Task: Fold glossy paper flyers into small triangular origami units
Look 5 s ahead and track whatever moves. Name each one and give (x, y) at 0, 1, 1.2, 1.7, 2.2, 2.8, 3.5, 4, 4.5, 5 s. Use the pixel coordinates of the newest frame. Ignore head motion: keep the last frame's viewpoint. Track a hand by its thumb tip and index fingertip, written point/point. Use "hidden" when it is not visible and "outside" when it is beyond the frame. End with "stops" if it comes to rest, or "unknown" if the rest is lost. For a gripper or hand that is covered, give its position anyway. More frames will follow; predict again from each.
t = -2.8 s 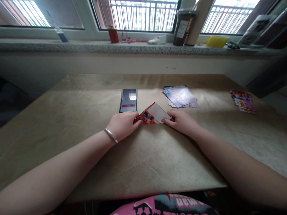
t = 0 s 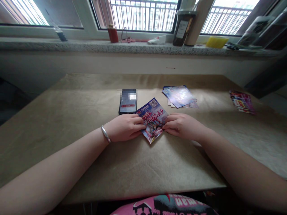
creased glossy blue flyer: (152, 119) (149, 115) stops
left hand: (143, 132)/(146, 129) (152, 137)/(148, 134) (149, 128)/(144, 132) (145, 124)/(140, 125) (144, 121)/(140, 122) (143, 122)/(143, 122) (146, 125)/(141, 125) (147, 127)/(149, 125) (148, 128)/(150, 124) (149, 129)/(151, 124)
right hand: (165, 130)/(164, 132) (164, 125)/(162, 128) (164, 125)/(163, 128) (163, 126)/(159, 127) (160, 125)/(156, 125) (160, 125)/(155, 124) (160, 123)/(155, 123) (159, 123)/(155, 123) (164, 121)/(162, 122) (163, 122)/(161, 123)

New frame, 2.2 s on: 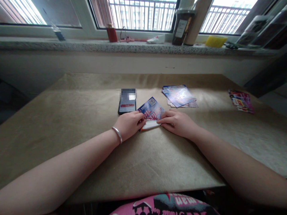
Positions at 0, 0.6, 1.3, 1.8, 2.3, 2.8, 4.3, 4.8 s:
left hand: (145, 121)/(142, 122) (145, 121)/(144, 122) (148, 125)/(143, 125) (149, 127)/(151, 125) (150, 127)/(152, 123) (151, 129)/(153, 124) (152, 134)/(154, 123) (151, 135)/(155, 125)
right hand: (162, 124)/(157, 124) (161, 124)/(157, 124) (161, 123)/(157, 122) (161, 122)/(157, 122) (166, 121)/(164, 122) (165, 121)/(163, 123) (165, 122)/(162, 124) (163, 124)/(159, 126)

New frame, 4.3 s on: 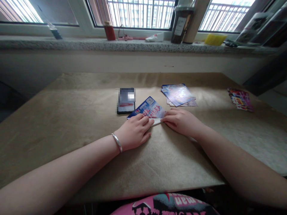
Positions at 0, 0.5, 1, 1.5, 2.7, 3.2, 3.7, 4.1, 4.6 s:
right hand: (165, 122)/(162, 123) (163, 124)/(159, 126) (163, 125)/(158, 126) (165, 124)/(161, 126) (176, 119)/(172, 122) (178, 118)/(174, 122) (180, 118)/(177, 122) (172, 121)/(169, 124) (164, 125)/(160, 128)

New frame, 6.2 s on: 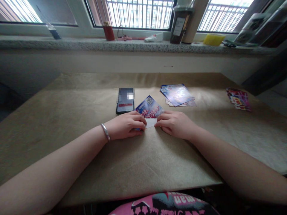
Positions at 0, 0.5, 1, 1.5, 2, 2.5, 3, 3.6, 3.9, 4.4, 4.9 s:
creased glossy blue flyer: (149, 113) (150, 114) (150, 115) (151, 114) (156, 115) (160, 122) (156, 120) (154, 117) (154, 117) (155, 114) (158, 114)
left hand: (143, 133)/(144, 132) (141, 133)/(140, 134) (140, 135)/(140, 135) (142, 130)/(145, 126) (149, 130)/(154, 130) (148, 129)/(152, 133) (141, 121)/(144, 121) (150, 136)/(152, 124) (150, 136)/(151, 125) (147, 127)/(148, 123) (147, 126)/(148, 125)
right hand: (162, 125)/(156, 127) (165, 124)/(160, 127) (174, 119)/(170, 123) (179, 115)/(176, 119) (169, 115)/(161, 111) (167, 119)/(162, 109) (167, 119)/(164, 116) (163, 128)/(160, 123) (165, 128)/(157, 121) (168, 126)/(158, 121) (166, 124)/(163, 126)

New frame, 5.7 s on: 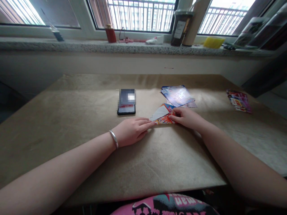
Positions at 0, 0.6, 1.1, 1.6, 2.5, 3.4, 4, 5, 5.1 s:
left hand: (147, 130)/(156, 124) (148, 130)/(154, 126) (148, 130)/(153, 126) (148, 129)/(153, 125) (149, 133)/(156, 127) (148, 131)/(156, 128) (148, 131)/(156, 128) (143, 131)/(152, 132) (142, 130)/(151, 132)
right hand: (169, 117)/(176, 120) (168, 117)/(173, 119) (168, 116)/(171, 118) (168, 115)/(171, 117) (163, 119)/(163, 117) (158, 122)/(161, 122) stops

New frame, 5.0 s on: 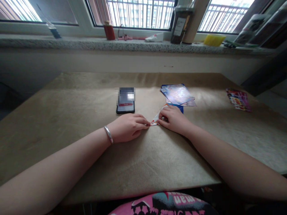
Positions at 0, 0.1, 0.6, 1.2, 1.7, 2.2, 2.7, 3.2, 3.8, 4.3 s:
creased glossy blue flyer: (165, 115) (165, 115) (165, 114) (165, 114) (165, 114) (165, 114) (164, 113) (163, 113) (159, 113) (158, 112)
left hand: (142, 129)/(152, 130) (141, 129)/(150, 130) (144, 128)/(153, 125) (145, 128)/(150, 126) (144, 127)/(147, 127) (142, 127)/(148, 127) (142, 127)/(150, 125) (140, 125)/(147, 127) (142, 125)/(145, 126) (146, 130)/(153, 123)
right hand: (157, 121)/(161, 121) (157, 121)/(161, 121) (156, 120)/(159, 120) (155, 124)/(151, 125) (153, 126)/(150, 126) (158, 124)/(158, 126) (158, 123)/(157, 125) (163, 123)/(161, 126) (162, 121)/(161, 124) (161, 121)/(160, 122)

